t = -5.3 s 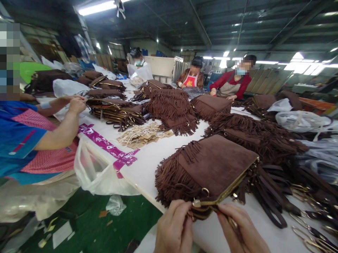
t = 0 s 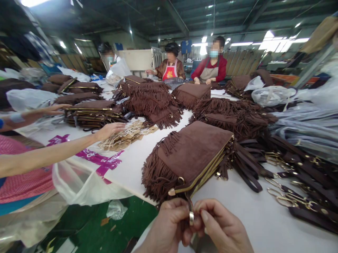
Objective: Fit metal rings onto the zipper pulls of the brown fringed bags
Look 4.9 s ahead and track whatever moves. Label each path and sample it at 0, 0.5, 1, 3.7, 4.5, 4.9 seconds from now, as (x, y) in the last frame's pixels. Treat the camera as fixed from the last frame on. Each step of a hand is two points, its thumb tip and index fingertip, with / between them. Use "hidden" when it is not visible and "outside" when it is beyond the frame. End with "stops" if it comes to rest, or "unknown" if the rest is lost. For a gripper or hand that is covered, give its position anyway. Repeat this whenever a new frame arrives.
left hand: (196, 208)/(194, 215) (193, 206)/(192, 212) (178, 196)/(176, 206) (199, 207)/(197, 222) (202, 213)/(195, 223) (195, 218)/(194, 216)

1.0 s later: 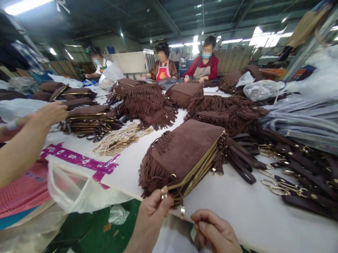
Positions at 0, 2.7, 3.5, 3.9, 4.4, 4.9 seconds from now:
left hand: (173, 195)/(172, 205) (193, 204)/(192, 219) (196, 209)/(191, 219) (189, 214)/(190, 213) (175, 209)/(179, 207) (175, 203)/(175, 202)
right hand: (198, 220)/(193, 221) (198, 221)/(196, 230) (195, 214)/(193, 225) (198, 209)/(197, 218) (201, 218)/(201, 229) (195, 226)/(199, 227)

